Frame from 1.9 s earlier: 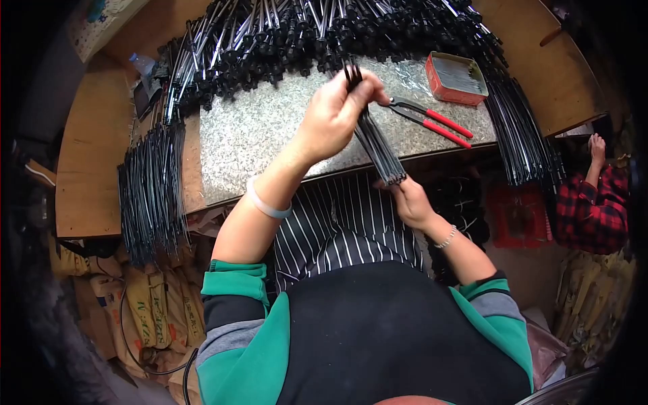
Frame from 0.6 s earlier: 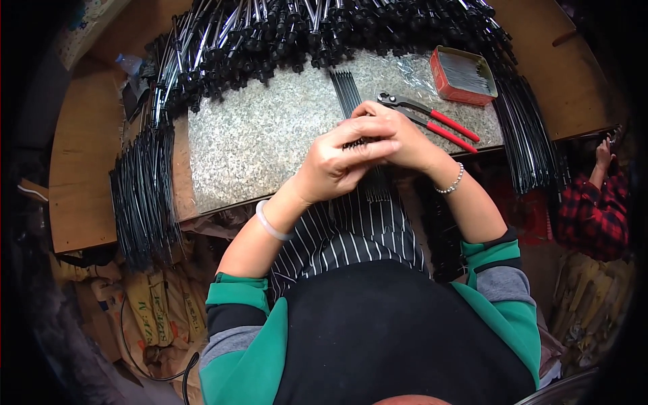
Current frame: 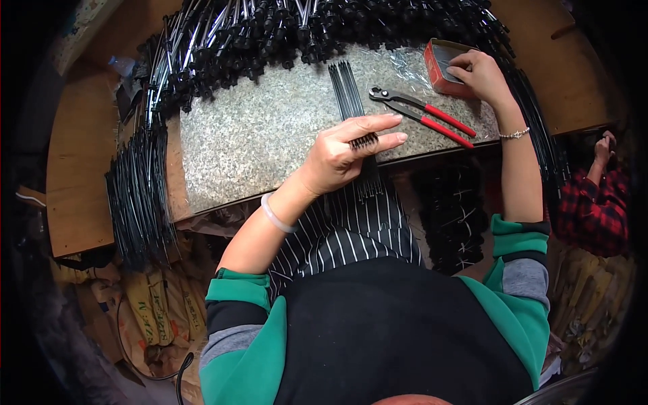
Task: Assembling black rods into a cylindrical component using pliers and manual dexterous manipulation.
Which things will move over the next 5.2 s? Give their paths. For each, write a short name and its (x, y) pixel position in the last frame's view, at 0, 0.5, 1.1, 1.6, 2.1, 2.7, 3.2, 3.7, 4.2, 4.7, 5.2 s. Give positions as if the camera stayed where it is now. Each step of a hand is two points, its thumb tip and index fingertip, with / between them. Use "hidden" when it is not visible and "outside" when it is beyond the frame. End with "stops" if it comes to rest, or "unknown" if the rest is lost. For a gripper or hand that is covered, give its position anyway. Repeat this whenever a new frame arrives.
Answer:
thin silver wire: hidden (406, 120) (389, 135) (383, 139) (371, 142) (371, 141) (363, 140) (360, 138) (356, 142) stops
left hand: (362, 144)/(403, 139) (367, 143)/(400, 140) (366, 144)/(402, 140) (369, 145)/(401, 143) (372, 146)/(396, 143) (370, 147)/(391, 143) (374, 148)/(386, 142) (376, 145)/(386, 140) (377, 148)/(383, 142) (379, 149)/(387, 142) (378, 156)/(389, 140)
right hand: (453, 65)/(454, 60) (424, 124)/(424, 113) (409, 143)/(405, 133) (404, 148)/(399, 139) (392, 155)/(384, 141) (391, 147)/(376, 135) (394, 149)/(374, 136) (391, 147)/(370, 133) (395, 148)/(368, 133) (392, 151)/(371, 133) (377, 152)/(365, 129)

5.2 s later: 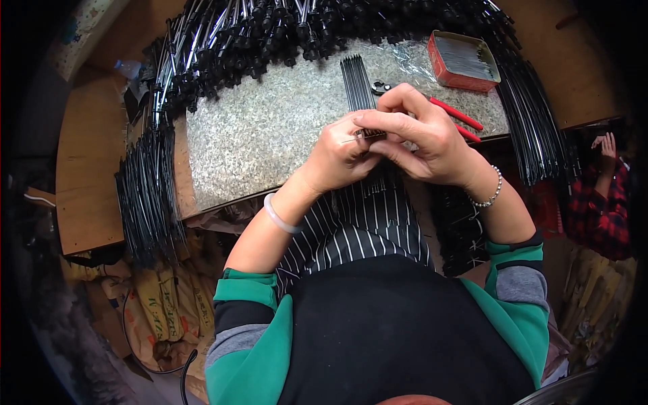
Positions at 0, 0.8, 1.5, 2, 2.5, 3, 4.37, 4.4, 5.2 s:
bundle of black umbrella ribs: (367, 130) (373, 142) (329, 218) (324, 216) (322, 215) (324, 226) (437, 173) (440, 172) (422, 179)
thin silver wire: (356, 138) (404, 192) (286, 309) (276, 303) (271, 296) (272, 306) hidden hidden hidden
thin silver wire: hidden hidden (383, 143) (380, 147) (377, 144) (372, 154) (461, 156) (463, 156) (447, 162)
left hand: (382, 151)/(392, 134) (381, 178)/(395, 140) (340, 287)/(354, 235) (328, 275)/(340, 232) (321, 272)/(335, 235) (322, 281)/(337, 242) (464, 324)/(585, 215) (454, 233)/(524, 141) (163, 60)/(158, 58)
right hand: (379, 146)/(365, 123) (458, 51)/(462, 50) (405, 155)/(402, 146) (401, 158)/(396, 149) (402, 159)/(395, 149) (392, 167)/(380, 156) (414, 189)/(403, 178) (414, 188)/(404, 176) (394, 193)/(385, 182)

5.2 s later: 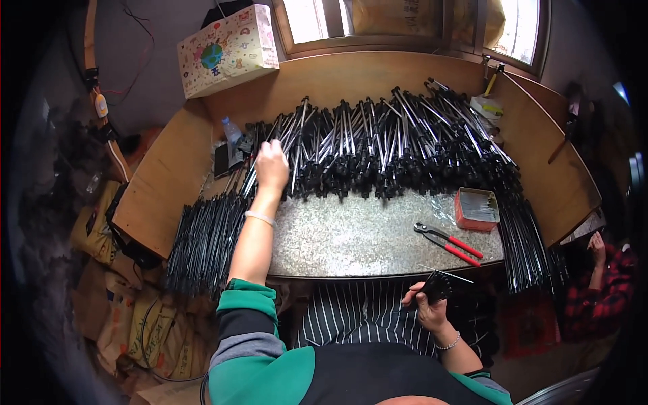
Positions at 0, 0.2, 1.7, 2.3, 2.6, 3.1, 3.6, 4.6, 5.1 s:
bundle of black umbrella ribs: (436, 288) (436, 287) (427, 262) (412, 260) (408, 259) (406, 257) (405, 263) (403, 261) (404, 268)
thin silver wire: (455, 276) (455, 276) (428, 234) (410, 229) (411, 228) (413, 226) (418, 233) (417, 231) (412, 240)
metal umbrella shaft with black hub: (275, 152) (255, 109) (388, 259) (394, 264) (395, 257) stops
left hand: (280, 149)/(276, 145) (240, 90)/(231, 81) (389, 232)/(390, 203) (394, 240)/(395, 214) (390, 230)/(398, 213) (386, 229)/(401, 217) (391, 228)/(408, 218) (396, 230)/(402, 218) (393, 239)/(395, 222)
right hand: (417, 295)/(411, 289) (418, 297)/(413, 289) (421, 270)/(407, 268) (403, 266)/(395, 268) (402, 262)/(397, 253) (400, 263)/(395, 251) (400, 266)/(396, 253) (402, 260)/(403, 262) (407, 266)/(417, 258)

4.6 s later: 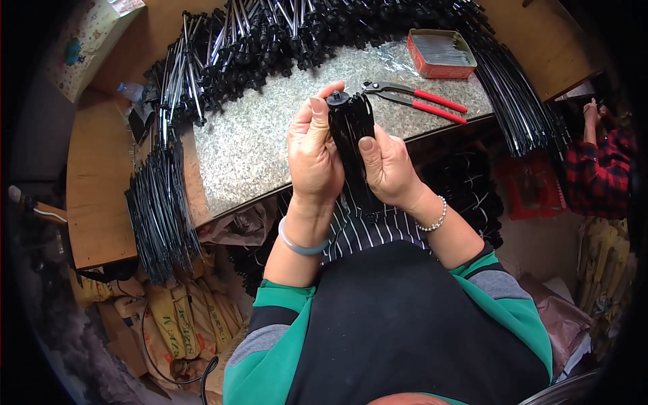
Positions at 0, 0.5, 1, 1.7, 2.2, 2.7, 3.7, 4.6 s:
bundle of black umbrella ribs: (353, 142) (354, 156) (357, 160) (353, 160) (350, 157) (332, 174) (308, 165) (307, 149)
thin silver wire: (358, 94) (352, 110) (355, 122) (350, 121) (342, 122) (345, 158) (322, 147) (317, 132)
metal umbrella shaft with black hub: (347, 137) (339, 142) (344, 149) (347, 148) (344, 147) (327, 163) (305, 154) (305, 139)
red-handled pliers: (414, 98) (414, 98) (414, 98) (414, 98) (414, 98) (414, 98) (411, 102) (411, 141)
left hand: (320, 104)/(329, 82) (318, 118)/(316, 93) (324, 138)/(329, 103) (304, 129)/(332, 100) (302, 121)/(338, 97) (365, 153)/(352, 124) (328, 136)/(325, 115) (326, 129)/(327, 112)
right hand: (352, 140)/(357, 141) (360, 149)/(370, 135) (363, 152)/(366, 146) (365, 152)/(365, 149) (363, 150)/(355, 149) (353, 198)/(359, 155) (428, 133)/(434, 127) (437, 160)/(450, 140)

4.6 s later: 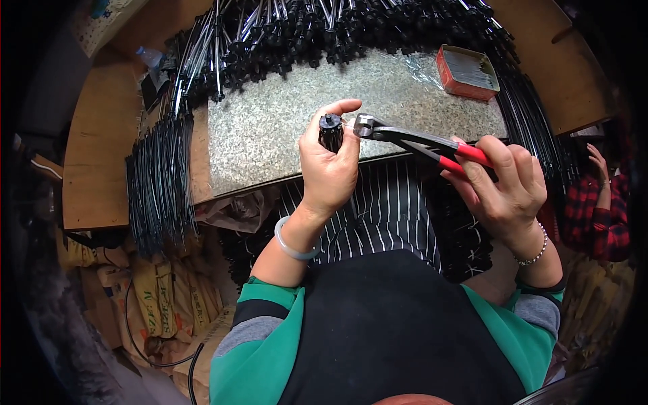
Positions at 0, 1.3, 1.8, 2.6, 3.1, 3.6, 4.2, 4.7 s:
bundle of black umbrella ribs: (331, 140) (337, 163) (340, 167) (356, 173) (340, 162) (412, 92) (414, 104) (416, 99)
thin silver wire: hidden hidden hidden hidden hidden (408, 40) (438, 50) (458, 52)
thin silver wire: (345, 125) (355, 153) (357, 155) (370, 159) hidden hidden hidden hidden
metal umbrella shaft with black hub: (330, 130) (338, 151) (341, 155) (357, 161) (334, 158) (421, 63) (405, 55) (419, 50)
red-handled pliers: (435, 150) (419, 189) (424, 190) (436, 183) (443, 113) (466, 113) stops
left hand: (354, 123)/(357, 107) (371, 141)/(377, 126) (380, 150)/(374, 124) (379, 151)/(385, 128) (306, 96)/(323, 61) (405, 139)/(396, 103) (423, 63)/(401, 19) (428, 61)/(415, 12)
right hand: (455, 172)/(472, 155) (431, 233)/(423, 194) (441, 209)/(449, 171) (451, 208)/(458, 197) (449, 132)/(459, 112) (388, 102)/(380, 72) (443, 122)/(513, 88) (436, 73)/(449, 39)

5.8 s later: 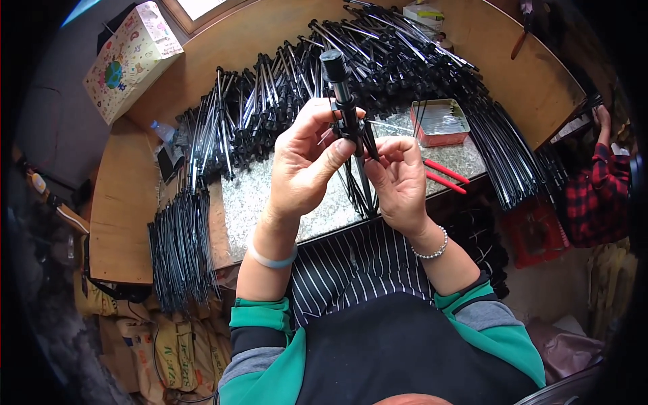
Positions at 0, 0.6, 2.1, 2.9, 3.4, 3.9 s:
thin silver wire: (377, 124) (371, 132) (342, 148) (337, 146) (369, 131) (366, 128)
metal umbrella shaft with black hub: (353, 142) (349, 146) (347, 152) (346, 134) (363, 122) (358, 137)
left hand: (354, 143)/(349, 105) (352, 155)/(341, 121) (363, 164)/(326, 136) (362, 137)/(334, 124) (293, 189)/(164, 125) (362, 149)/(356, 100)
right hand: (367, 165)/(377, 151) (373, 178)/(385, 169) (367, 180)/(370, 159) (360, 171)/(367, 140) (369, 162)/(372, 130) (371, 166)/(357, 142)

